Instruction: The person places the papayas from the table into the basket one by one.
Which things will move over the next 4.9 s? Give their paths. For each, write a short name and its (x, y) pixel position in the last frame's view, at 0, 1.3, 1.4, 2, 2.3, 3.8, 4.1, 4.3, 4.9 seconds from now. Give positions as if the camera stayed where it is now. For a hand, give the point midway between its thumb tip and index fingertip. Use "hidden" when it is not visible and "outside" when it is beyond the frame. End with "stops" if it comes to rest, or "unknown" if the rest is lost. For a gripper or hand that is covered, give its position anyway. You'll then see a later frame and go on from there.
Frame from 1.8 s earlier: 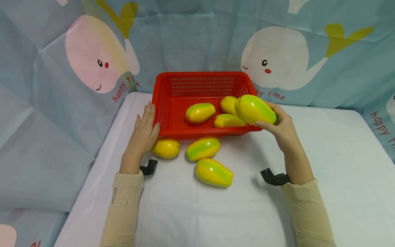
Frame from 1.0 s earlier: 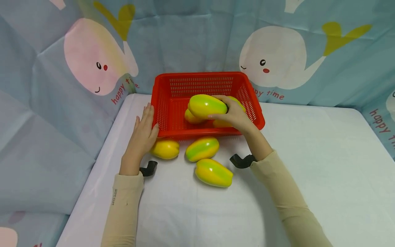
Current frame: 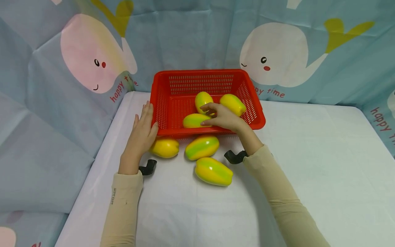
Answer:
right hand: (197, 116) (223, 153) (222, 156) (209, 173) (208, 173) stops

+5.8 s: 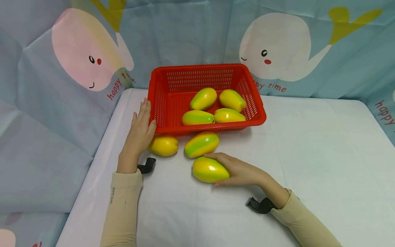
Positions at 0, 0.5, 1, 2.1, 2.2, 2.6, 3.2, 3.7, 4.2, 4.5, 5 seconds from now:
yellow-green papaya: (211, 170) (211, 170) (213, 168) (218, 147) (217, 144) (214, 133) (196, 115) (183, 109) (180, 115) (180, 115) (173, 117)
right hand: (206, 172) (206, 172) (208, 169) (212, 149) (212, 146) (210, 134) (192, 113) (177, 107) (175, 114) stops

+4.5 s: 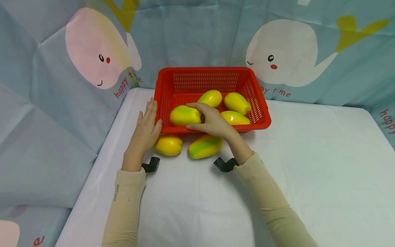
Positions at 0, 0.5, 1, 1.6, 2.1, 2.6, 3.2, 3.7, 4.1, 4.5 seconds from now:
right hand: (182, 115) (184, 116) (185, 115) (208, 133) (220, 143) (221, 142) (214, 147) (211, 146) stops

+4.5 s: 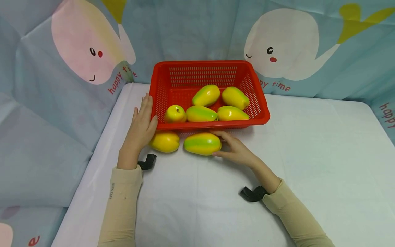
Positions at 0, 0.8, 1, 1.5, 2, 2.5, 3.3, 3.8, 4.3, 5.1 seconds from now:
yellow papaya with green stripe: (202, 144) (202, 144) (202, 145) (202, 147) (203, 147) (203, 147) (203, 147) (209, 141) (219, 130) (225, 107)
right hand: (208, 144) (207, 145) (207, 146) (207, 147) (207, 147) (208, 147) (209, 147) (217, 143) (229, 131) (233, 107)

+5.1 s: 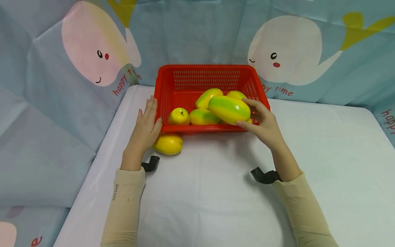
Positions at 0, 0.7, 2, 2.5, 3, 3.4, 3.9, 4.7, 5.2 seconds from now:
yellow papaya with green stripe: (230, 110) (227, 101) (210, 101) (209, 103) stops
right hand: (237, 110) (232, 100) (214, 98) (214, 101) (217, 95) (219, 98) (216, 116) (188, 148) (181, 146)

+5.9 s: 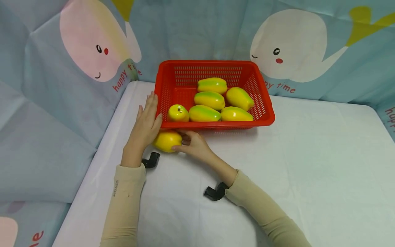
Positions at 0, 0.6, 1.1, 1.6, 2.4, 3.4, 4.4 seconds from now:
yellow papaya: (168, 141) (168, 142) (171, 144) (190, 148) (218, 148) (214, 117) (197, 99)
right hand: (169, 139) (169, 140) (174, 141) (194, 147) (223, 148) (222, 116) (198, 96)

